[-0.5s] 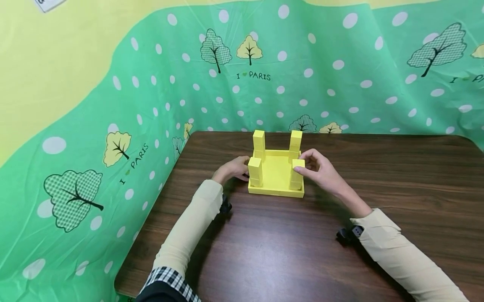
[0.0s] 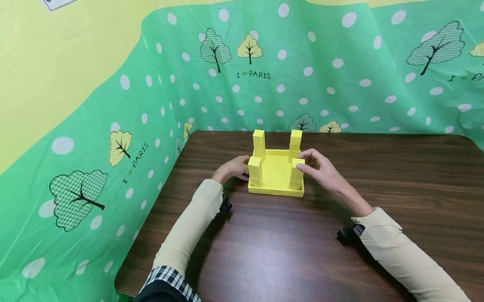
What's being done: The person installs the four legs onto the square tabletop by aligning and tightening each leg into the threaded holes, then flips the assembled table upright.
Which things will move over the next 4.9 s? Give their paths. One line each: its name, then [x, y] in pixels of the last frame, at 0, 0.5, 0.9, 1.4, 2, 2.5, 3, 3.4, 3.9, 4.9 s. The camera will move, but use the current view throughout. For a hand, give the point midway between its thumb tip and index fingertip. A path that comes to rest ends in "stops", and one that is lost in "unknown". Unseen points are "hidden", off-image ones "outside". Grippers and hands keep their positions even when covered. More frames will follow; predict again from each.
yellow square toy table: [276, 171] [276, 171] [276, 171] [276, 171] [276, 171] [276, 171] [276, 171] [276, 171] [276, 168] [287, 144]
yellow table leg: [297, 173] [297, 173] [297, 173] [297, 172] [296, 172] [297, 173] [297, 173] [297, 172] [298, 173] [307, 180]
left hand: [260, 168] [261, 167] [261, 168] [261, 167] [261, 167] [262, 166] [263, 166] [264, 166] [263, 162] [267, 142]
right hand: [307, 161] [304, 159] [304, 161] [304, 160] [306, 157] [313, 156] [308, 162] [306, 164] [308, 159] [324, 142]

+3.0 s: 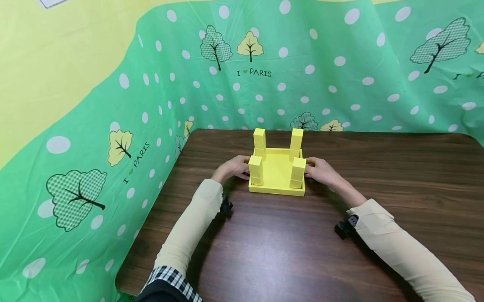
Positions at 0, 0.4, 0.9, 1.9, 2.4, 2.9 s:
yellow square toy table: [277, 169] [277, 170] [277, 167] [288, 143] stops
yellow table leg: [298, 172] [298, 172] [299, 173] [308, 180] [304, 165] [303, 167]
left hand: [263, 166] [264, 166] [263, 161] [267, 141] stops
right hand: [309, 162] [308, 164] [310, 159] [326, 141] [324, 140] [326, 146]

